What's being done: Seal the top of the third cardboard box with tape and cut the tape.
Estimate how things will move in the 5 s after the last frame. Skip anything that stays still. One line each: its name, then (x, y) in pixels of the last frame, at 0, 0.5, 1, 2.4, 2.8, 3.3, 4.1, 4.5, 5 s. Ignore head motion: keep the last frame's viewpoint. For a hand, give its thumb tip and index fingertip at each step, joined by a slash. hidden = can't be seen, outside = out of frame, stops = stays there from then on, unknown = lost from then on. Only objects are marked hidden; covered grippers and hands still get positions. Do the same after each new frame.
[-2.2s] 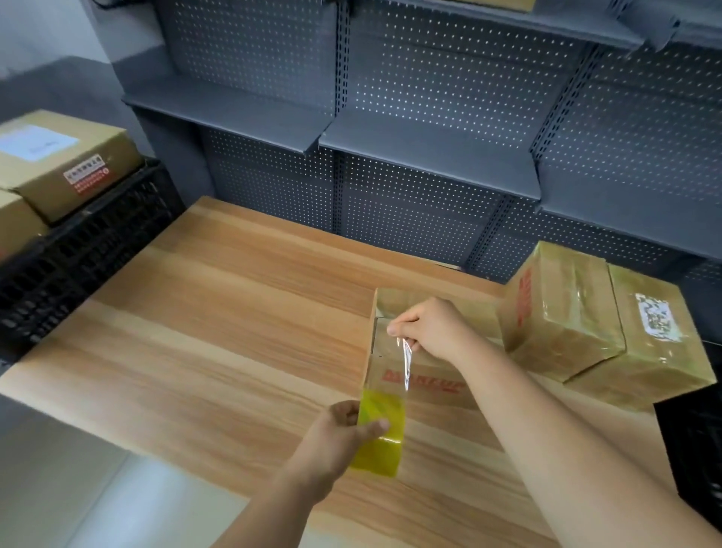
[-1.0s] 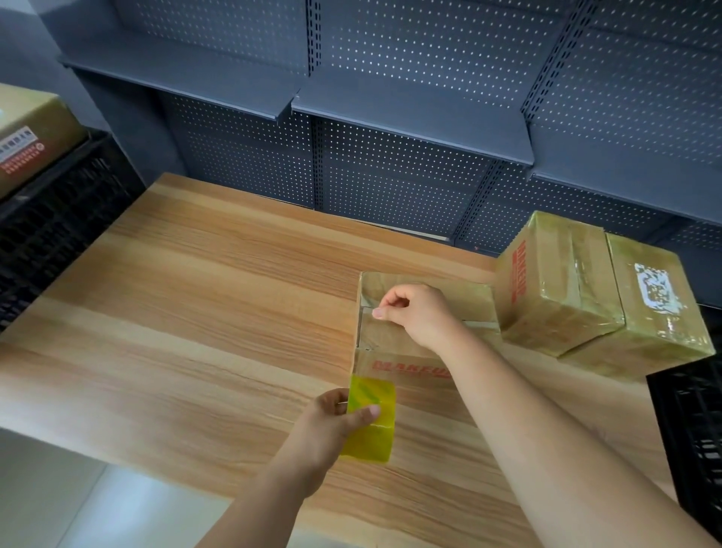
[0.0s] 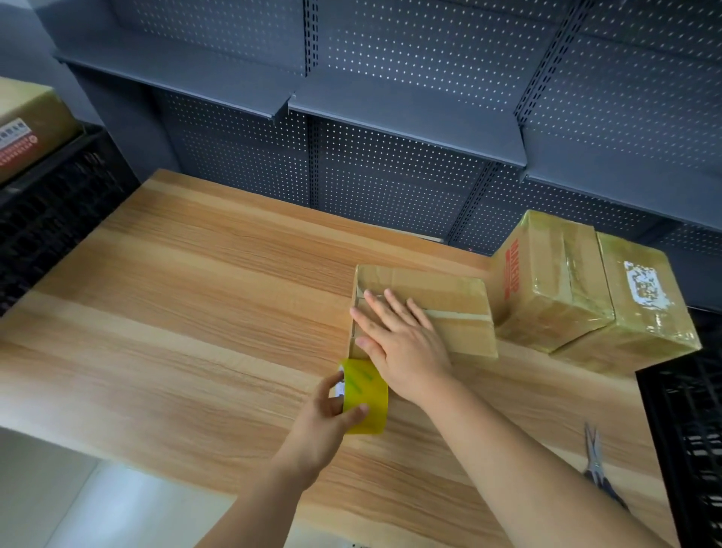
yellow tape roll: (363, 397) (360, 395) (363, 403) (350, 401) (347, 424) (347, 428) (344, 424) (344, 418) (348, 418)
cardboard box with red MAKEUP print: (422, 319) (422, 319) (422, 319) (422, 319) (422, 319) (422, 319) (422, 319) (422, 319) (384, 321)
blue-handled scissors: (597, 472) (597, 472) (617, 494) (506, 454) (425, 413) (396, 415) (387, 399) (388, 390) (405, 387)
left hand: (369, 410)/(355, 378) (363, 385)/(346, 371) (365, 390)/(350, 367) (347, 381)/(342, 364) (339, 408)/(332, 391) (341, 406)/(334, 392) (337, 399)/(326, 389) stops
right hand: (359, 333)/(349, 302) (356, 322)/(353, 291) (614, 492)/(612, 493) (498, 469)/(500, 433) (417, 422)/(431, 391) (394, 416)/(403, 390) (397, 404)/(401, 380) (396, 393)/(404, 373) (399, 396)/(399, 366)

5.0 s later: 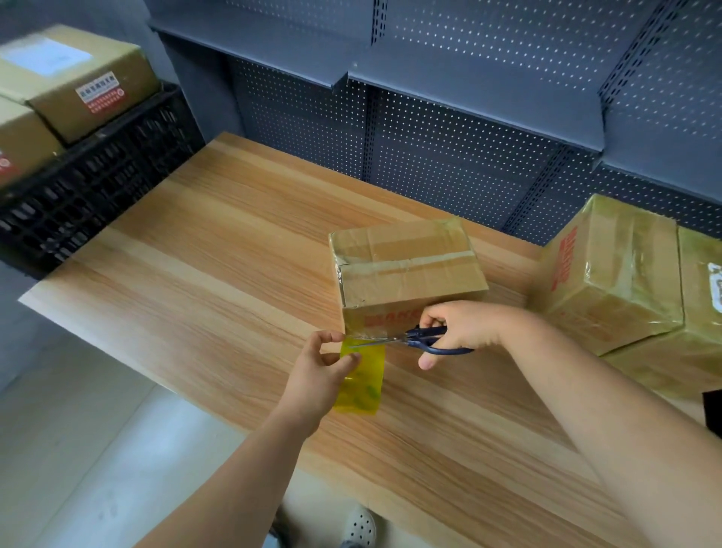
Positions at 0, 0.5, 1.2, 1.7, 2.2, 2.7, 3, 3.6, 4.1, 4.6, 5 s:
yellow tape roll: (361, 376) (368, 379) (354, 336) (358, 339) (358, 341) (356, 345) (354, 347) (355, 348) (355, 346) (357, 345) (349, 350)
cardboard box with red MAKEUP print: (407, 280) (407, 280) (432, 264) (427, 269) stops
blue-handled scissors: (414, 340) (420, 342) (459, 332) (419, 225) (392, 230) (452, 351) (431, 334) (408, 323) (406, 319) (410, 319) (418, 317)
left hand: (356, 352)/(346, 342) (364, 355)/(355, 336) (359, 318)/(348, 279) (357, 326)/(360, 307) (358, 323)/(357, 308) (355, 323)/(354, 308) (355, 325)/(352, 309) (356, 324)/(352, 310) (355, 321)/(350, 308) (357, 323)/(349, 306) (349, 332)/(345, 312)
right hand: (414, 363)/(420, 336) (419, 365)/(430, 345) (439, 351)/(485, 348) (394, 252)/(426, 259) (377, 247)/(412, 238) (443, 385)/(466, 368) (416, 354)/(438, 345) (396, 338)/(416, 334) (402, 343)/(416, 334) (405, 346)/(427, 334) (406, 346)/(429, 328)

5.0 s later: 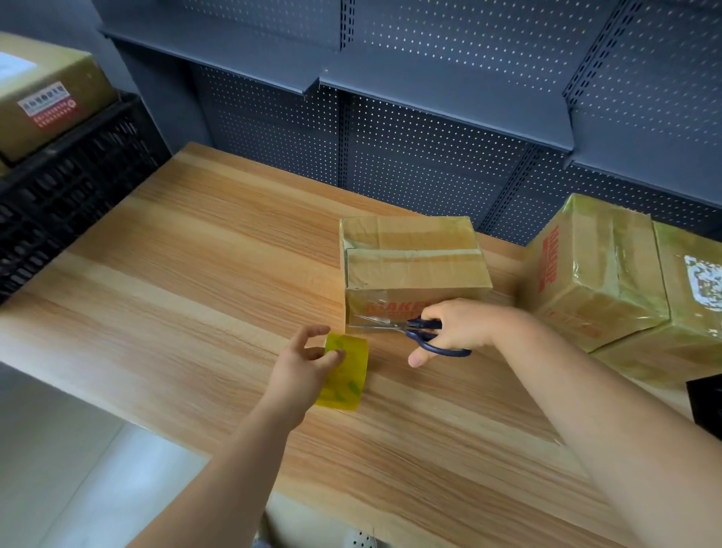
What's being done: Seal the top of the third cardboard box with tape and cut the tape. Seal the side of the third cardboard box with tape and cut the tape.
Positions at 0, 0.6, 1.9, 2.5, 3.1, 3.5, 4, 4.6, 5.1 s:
yellow tape roll: (343, 371) (346, 385) (519, 428) (591, 447) (549, 391) (542, 384) (507, 372) stops
blue-handled scissors: (413, 330) (459, 378) (642, 489) stops
left hand: (341, 351)/(335, 330) (343, 368)/(343, 346) (486, 409)/(502, 376) (541, 433)/(564, 396) (525, 409)/(537, 391) (526, 446)/(546, 406) (344, 322)/(344, 329) (351, 319)/(348, 319) (333, 328)/(319, 315)
right hand: (403, 362)/(424, 340) (451, 399)/(480, 395) (494, 381)/(494, 388) (565, 404)/(562, 400) (528, 470)/(554, 436) (602, 468)/(594, 453) (381, 310)/(378, 317) (375, 318)/(374, 329) (390, 330)/(402, 343)

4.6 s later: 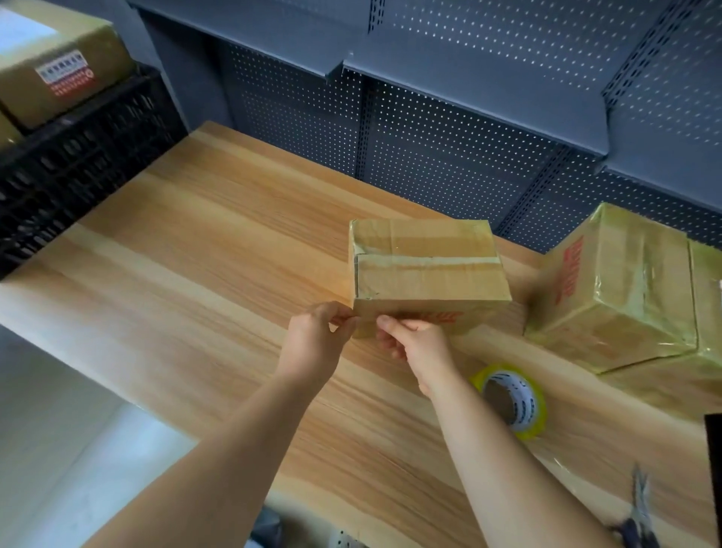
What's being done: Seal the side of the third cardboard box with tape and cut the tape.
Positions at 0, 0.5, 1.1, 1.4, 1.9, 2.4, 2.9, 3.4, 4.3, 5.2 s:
yellow tape roll: (509, 401) (509, 401) (509, 401) (509, 401) (509, 401) (509, 401) (509, 401) (509, 401) (509, 401) (545, 418)
cardboard box with red MAKEUP print: (426, 277) (426, 277) (424, 274) (426, 274) (387, 251) (374, 248) (389, 259) stops
left hand: (354, 318)/(350, 317) (335, 324)/(321, 310) (353, 305)/(365, 256) (356, 293)/(367, 254) (369, 298)/(367, 278) (374, 292)/(380, 268) (367, 288)/(395, 267) (361, 301)/(390, 260) (341, 323)/(394, 288) (519, 430)/(543, 405)
right hand: (378, 319)/(377, 330) (393, 332)/(405, 347) (384, 310)/(384, 250) (374, 297)/(384, 254) (400, 305)/(415, 257) (393, 298)/(407, 281) (384, 313)/(399, 293) (379, 310)/(384, 301) (388, 307)/(401, 294) (584, 447)/(585, 437)

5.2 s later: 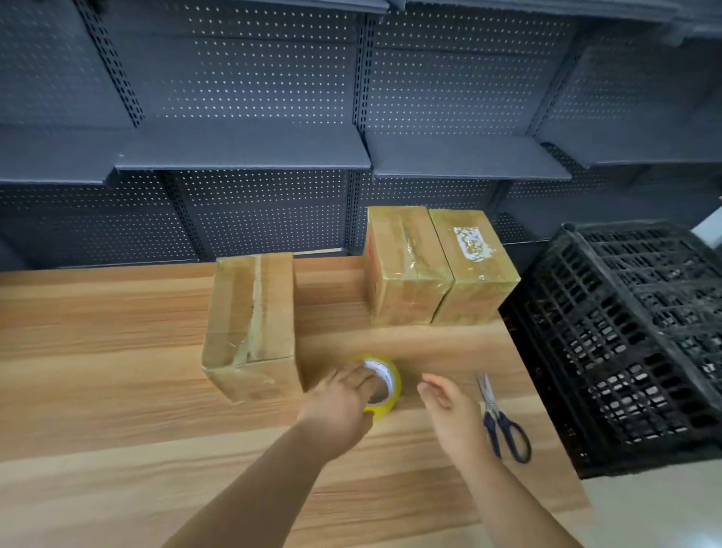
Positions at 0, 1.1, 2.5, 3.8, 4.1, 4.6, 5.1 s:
yellow tape roll: (373, 384) (327, 446) (265, 463) (260, 427) (263, 425) (260, 415) (258, 410)
left hand: (372, 402)/(383, 373) (323, 448)/(323, 451) (286, 444)/(286, 436) (277, 408)/(276, 406) (280, 411)/(278, 408) (278, 403)/(276, 401) (264, 399)/(273, 396)
right hand: (419, 385)/(418, 378) (350, 380)/(348, 408) (290, 347)/(285, 352) (266, 330)/(277, 328) (268, 335)/(283, 312) (296, 302)/(302, 317) (261, 351)/(258, 318)

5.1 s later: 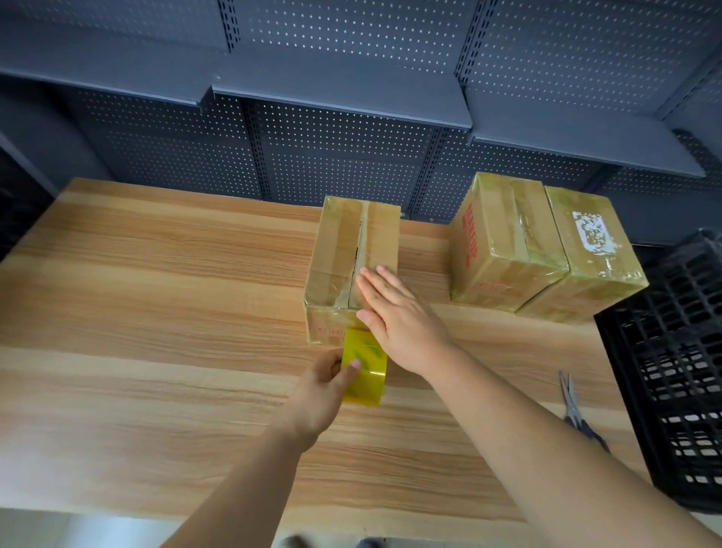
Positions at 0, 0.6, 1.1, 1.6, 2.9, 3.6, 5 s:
yellow tape roll: (363, 367) (360, 381) (363, 384) (362, 386) (358, 395) (356, 398) (336, 381)
blue-handled scissors: (575, 417) (575, 417) (575, 417) (574, 422) (410, 358) (412, 355) (479, 383)
left hand: (358, 356)/(364, 354) (363, 362)/(346, 353) (368, 363)/(357, 345) (358, 370)/(362, 351) (358, 366)/(350, 354) (359, 366)/(347, 356) (350, 353)/(344, 340)
right hand: (361, 307)/(358, 272) (360, 305)/(357, 273) (557, 409)/(556, 402) (567, 437)/(579, 451) (406, 383)/(411, 370) (413, 382)/(425, 368) (460, 400)/(508, 403)

